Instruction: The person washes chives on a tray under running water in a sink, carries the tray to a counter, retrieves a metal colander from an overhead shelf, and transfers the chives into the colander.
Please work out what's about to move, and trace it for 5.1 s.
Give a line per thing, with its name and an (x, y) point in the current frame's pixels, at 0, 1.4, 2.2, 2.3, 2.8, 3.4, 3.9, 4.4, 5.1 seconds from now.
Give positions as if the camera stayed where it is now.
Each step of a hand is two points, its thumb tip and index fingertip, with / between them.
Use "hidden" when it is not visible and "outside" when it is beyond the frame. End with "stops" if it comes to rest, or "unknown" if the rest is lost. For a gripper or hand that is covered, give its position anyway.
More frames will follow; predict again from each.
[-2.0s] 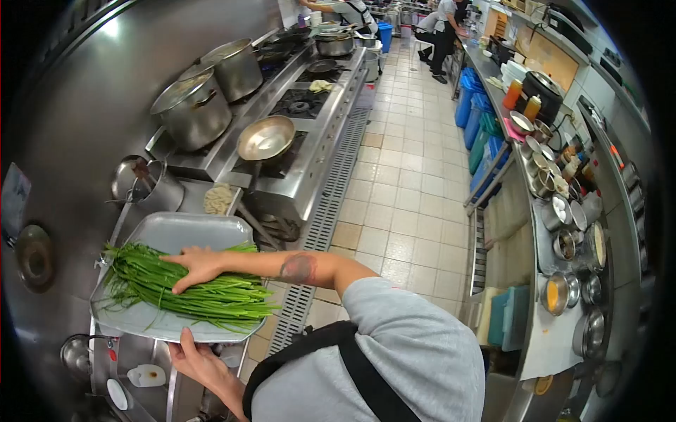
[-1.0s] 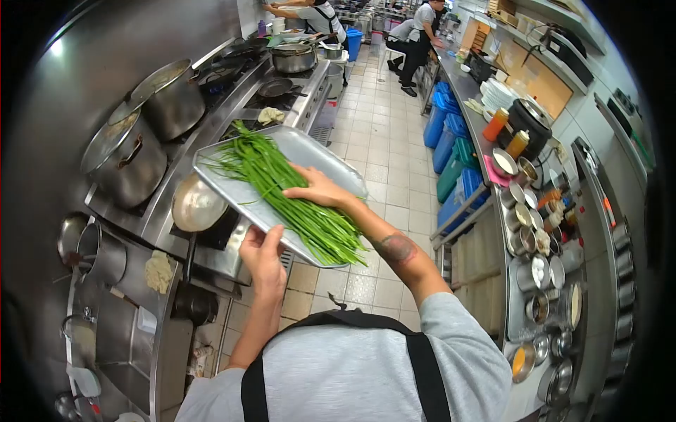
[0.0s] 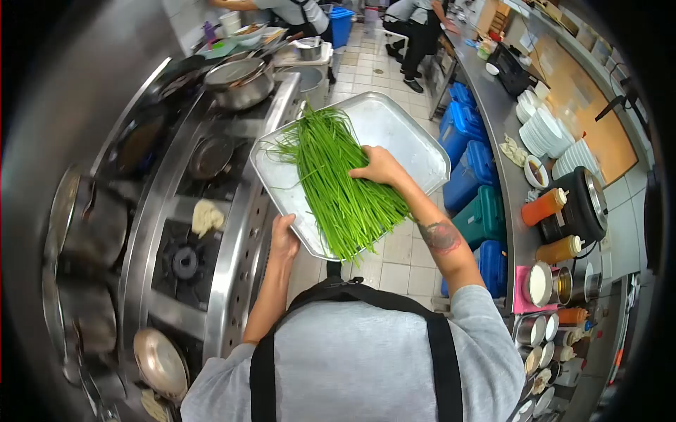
rectangular metal tray: (349, 172) (452, 67) (476, 86) (476, 85) (476, 85) (475, 88) (478, 84) (478, 83) (457, 28)
bunch of green chives: (338, 181) (447, 61) (474, 79) (474, 79) (480, 76) (480, 71) (480, 77) (479, 79) (453, 30)
left hand: (293, 215)/(299, 201) (422, 53)/(426, 56) (451, 64)/(446, 63) (458, 62)/(452, 62) (481, 74)/(482, 78) (461, 59)/(456, 57) (458, 72)/(451, 75) (446, 63)/(439, 70) (371, 58)/(368, 63)
right hand: (352, 175)/(364, 153) (466, 65)/(469, 69) (498, 88)/(498, 92) (497, 86)/(499, 91) (486, 76)/(486, 79) (501, 88)/(503, 89) (501, 89)/(502, 94) (500, 82)/(505, 85) (427, 29)/(429, 29)

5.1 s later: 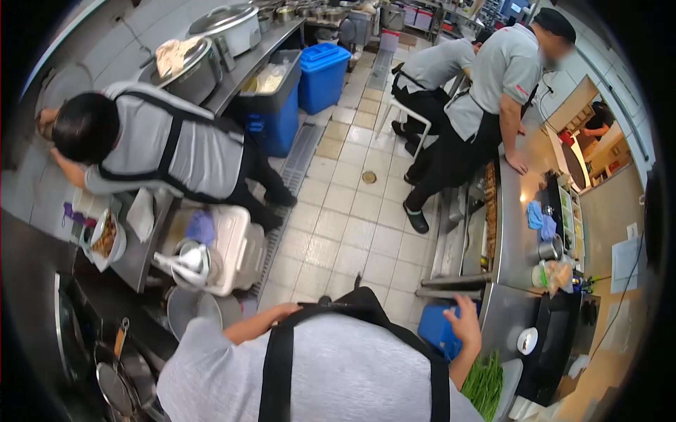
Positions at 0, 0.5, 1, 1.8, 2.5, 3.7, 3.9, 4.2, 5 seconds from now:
left hand: (306, 313)/(300, 316) (315, 176)/(311, 176) (294, 146)/(291, 149) (341, 55)/(338, 59) (403, 16)/(402, 18) (467, 33)/(465, 33) (475, 35)/(473, 36) (482, 31)/(481, 33) (488, 26)/(485, 26)
right hand: (447, 315)/(458, 296) (408, 146)/(409, 137) (357, 70)/(352, 67) (385, 17)/(384, 17) (426, 32)/(429, 35) (480, 50)/(481, 53) (494, 46)/(496, 48) (503, 36)/(504, 36) (498, 31)/(498, 32)

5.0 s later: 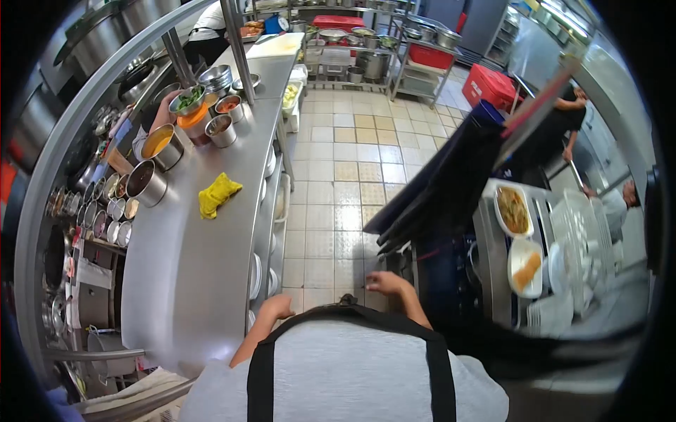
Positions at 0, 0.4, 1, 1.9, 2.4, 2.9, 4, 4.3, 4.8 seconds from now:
left hand: (297, 313)/(290, 300) (310, 235)/(307, 229) (380, 91)/(378, 87) (412, 82)/(408, 82) (447, 84)/(442, 86) (464, 64)/(465, 69) (472, 42)/(471, 45) (463, 38)/(461, 40) (453, 43)/(453, 46)
right hand: (368, 289)/(369, 278) (362, 151)/(361, 153) (438, 174)/(436, 178) (469, 126)/(470, 127) (494, 112)/(495, 113) (485, 71)/(484, 72) (474, 53)/(473, 54) (478, 66)/(479, 67) (464, 49)/(465, 51)

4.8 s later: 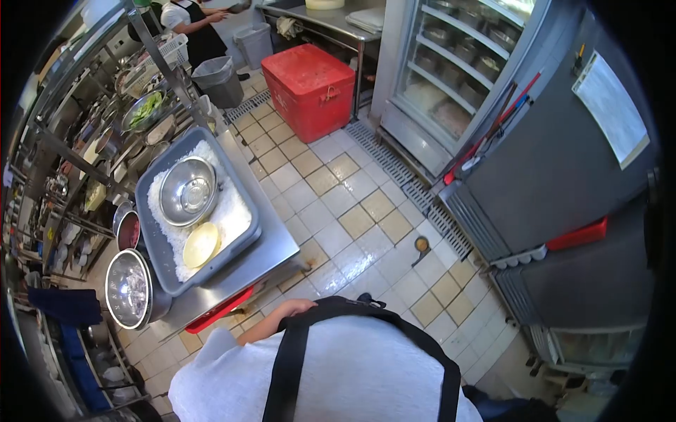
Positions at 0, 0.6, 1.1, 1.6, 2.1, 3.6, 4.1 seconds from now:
left hand: (317, 311)/(313, 315) (339, 200)/(335, 203) (338, 155)/(332, 153) (349, 122)/(342, 121) (336, 101)/(330, 100) (307, 48)/(301, 50) (249, 79)/(242, 84)
right hand: (422, 335)/(421, 338) (407, 211)/(405, 212) (427, 192)/(429, 195) (404, 124)/(405, 125) (373, 80)/(370, 82) (348, 36)/(345, 39) (310, 44)/(309, 45)

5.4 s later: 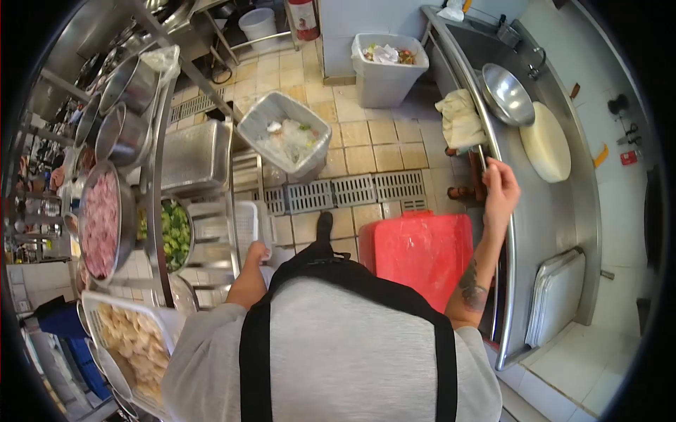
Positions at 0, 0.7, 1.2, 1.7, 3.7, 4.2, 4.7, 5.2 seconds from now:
left hand: (266, 245)/(269, 251) (355, 6)/(356, 16) outside unknown
right hand: (493, 165)/(490, 159) (583, 69)/(580, 65) unknown

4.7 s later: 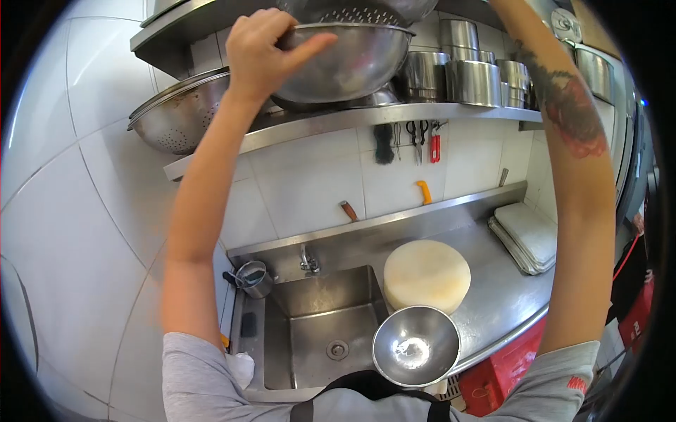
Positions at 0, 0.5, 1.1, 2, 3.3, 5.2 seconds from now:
perforated steel colander: (320, 14) (283, 16) (223, 39) (182, 62) (113, 77) (296, 293)
large steel mixing bowl: (255, 58) (313, 59) (310, 50) (389, 46) (314, 16) hidden

